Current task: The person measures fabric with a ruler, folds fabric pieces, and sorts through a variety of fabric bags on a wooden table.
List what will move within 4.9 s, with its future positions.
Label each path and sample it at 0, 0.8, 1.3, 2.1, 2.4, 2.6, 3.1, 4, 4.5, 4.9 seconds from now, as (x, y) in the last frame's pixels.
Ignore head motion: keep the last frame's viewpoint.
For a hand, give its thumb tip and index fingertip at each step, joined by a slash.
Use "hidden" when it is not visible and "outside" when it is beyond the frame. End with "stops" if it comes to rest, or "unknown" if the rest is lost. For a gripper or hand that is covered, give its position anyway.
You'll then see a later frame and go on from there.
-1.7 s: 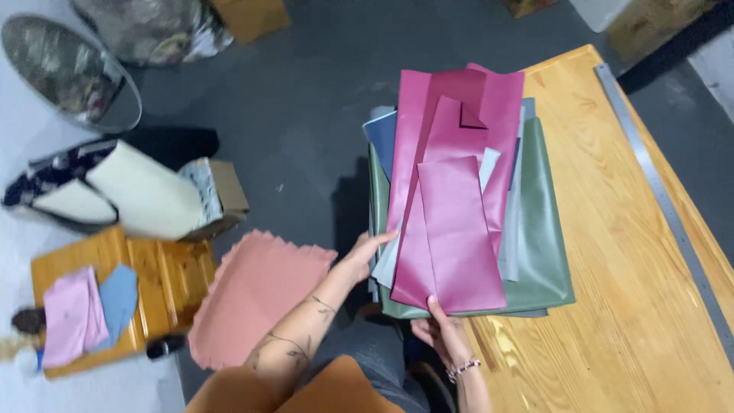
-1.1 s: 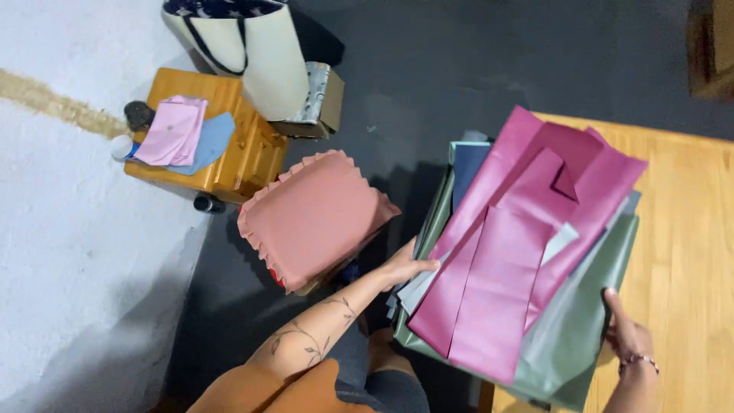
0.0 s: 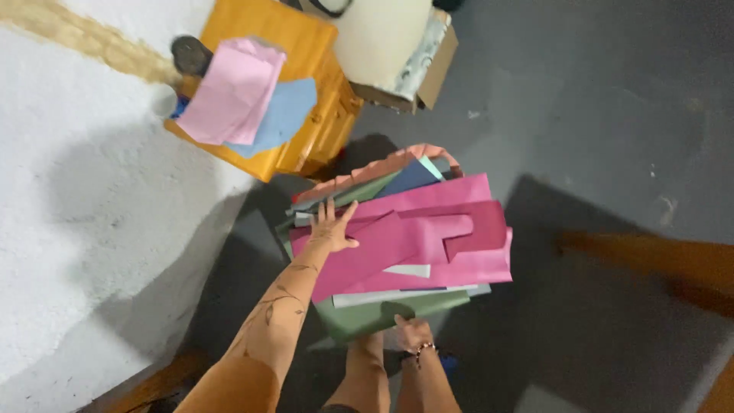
stack of green, grey and navy fabric sheets: (390, 258) outside stops
large magenta faux leather sheet: (419, 235) (422, 248) (435, 268) outside outside outside outside outside outside outside
narrow magenta faux leather offcuts: (384, 247) (396, 245) (386, 245) outside stops
left hand: (357, 246)/(355, 203) (374, 255)/(368, 225) (357, 243)/(352, 234) outside outside outside outside outside outside outside
right hand: (396, 322)/(397, 330) (421, 273)/(428, 283) (450, 310)/(455, 305) outside outside outside outside outside outside outside

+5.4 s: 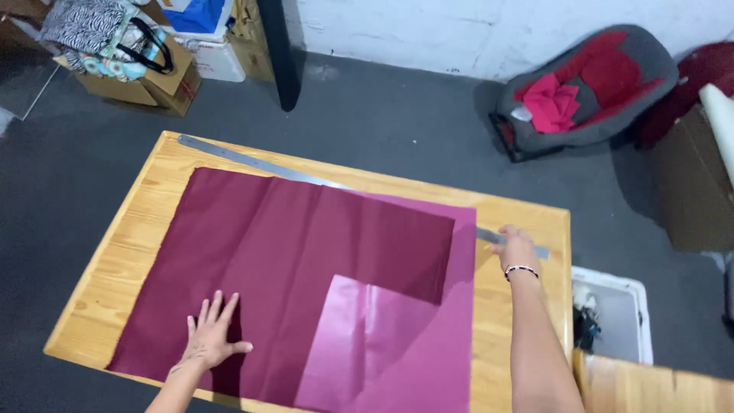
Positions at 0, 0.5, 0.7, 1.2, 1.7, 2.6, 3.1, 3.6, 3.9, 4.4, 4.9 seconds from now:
long steel ruler: (358, 192) (381, 194) (389, 174) (294, 250) (232, 368) (229, 386) (233, 385) (183, 381) (192, 293) (379, 201) (454, 195)
left hand: (253, 340)/(236, 295) (306, 341)/(279, 308) (306, 328)/(282, 305) (254, 304)/(194, 266) (228, 385)/(218, 406) (202, 398)/(210, 401) (207, 396)/(215, 397) (151, 382)/(158, 392) (181, 284)/(183, 286) (339, 331)/(305, 291) (443, 327)/(429, 310)
right hand: (493, 249)/(500, 233) (498, 222)/(500, 218) (494, 188)/(494, 188) (382, 194)/(395, 196) (248, 248)/(252, 219) (260, 246)/(269, 215) (262, 245)/(270, 214) (230, 269)/(217, 245) (282, 258)/(269, 244) (444, 248)/(445, 230) (479, 241)/(489, 222)

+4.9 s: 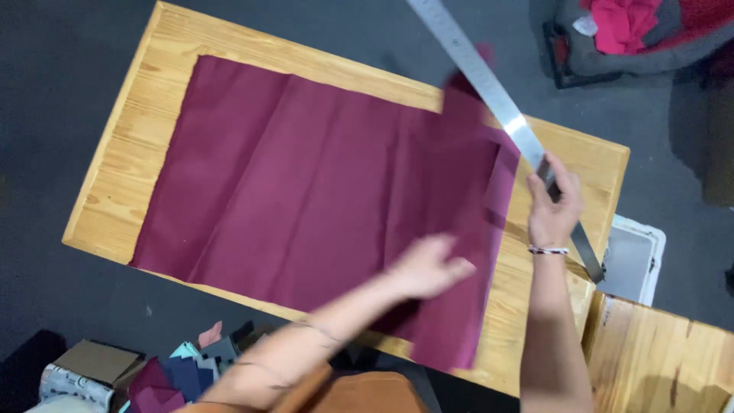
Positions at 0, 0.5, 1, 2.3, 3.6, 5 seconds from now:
large magenta faux leather sheet: (338, 201) (329, 204) (339, 208) (400, 225) (326, 243) (288, 262)
long steel ruler: (510, 118) (590, 97) (494, 104) (477, 97) (393, 159) (393, 159)
left hand: (475, 264)/(458, 244) (426, 260)/(416, 234) (206, 239)/(155, 244) (326, 248)/(307, 225) (239, 227)/(239, 228) (200, 204)/(210, 197)
right hand: (529, 175)/(547, 154) (592, 187)/(614, 171) (528, 164)/(540, 143) (508, 147)/(518, 124) (387, 244)/(404, 236) (410, 227)/(411, 221)

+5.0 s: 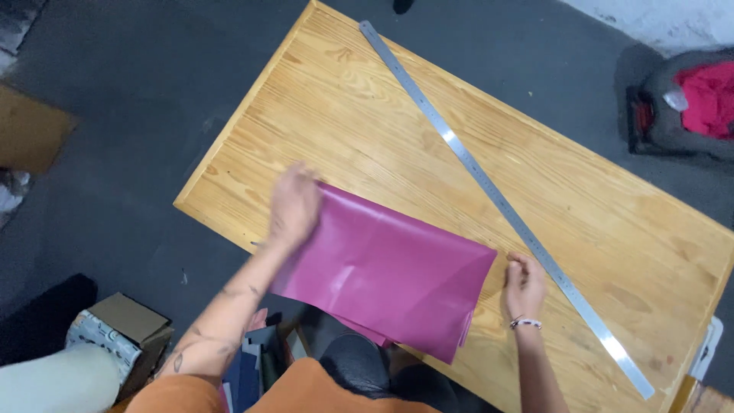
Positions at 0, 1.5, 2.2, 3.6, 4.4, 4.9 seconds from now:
large magenta faux leather sheet: (384, 270) (294, 157) hidden hidden hidden (291, 160)
narrow magenta faux leather offcuts: (209, 372) (209, 372) outside outside outside outside
left hand: (316, 195)/(326, 190) outside outside outside outside outside
right hand: (510, 263)/(510, 257) (243, 261)/(243, 239) outside outside outside outside

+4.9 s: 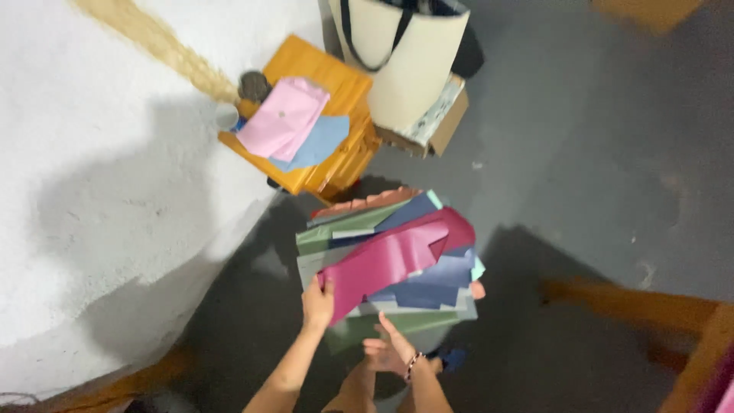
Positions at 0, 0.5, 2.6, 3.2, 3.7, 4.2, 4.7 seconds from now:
narrow magenta faux leather offcuts: (392, 257) (527, 336) hidden hidden hidden hidden hidden
left hand: (331, 280)/(329, 286) (426, 322)/(413, 292) outside outside outside outside outside
right hand: (384, 315)/(373, 327) (588, 289)/(559, 269) outside outside outside outside outside

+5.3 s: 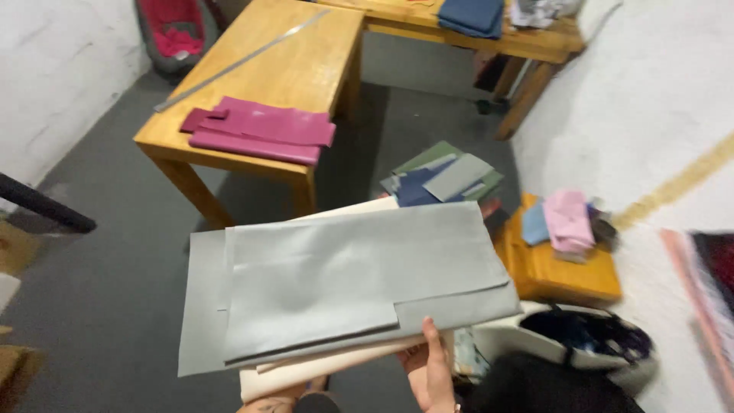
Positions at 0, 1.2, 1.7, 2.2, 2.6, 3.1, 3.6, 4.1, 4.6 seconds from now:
bundle of grey and cream sheets: (350, 293) (447, 194) stops
left hand: (302, 354)/(318, 349) (400, 195)/(385, 210) (545, 396)/(548, 401) outside outside outside outside unknown
right hand: (429, 316)/(418, 308) (455, 209)/(469, 213) outside outside unknown

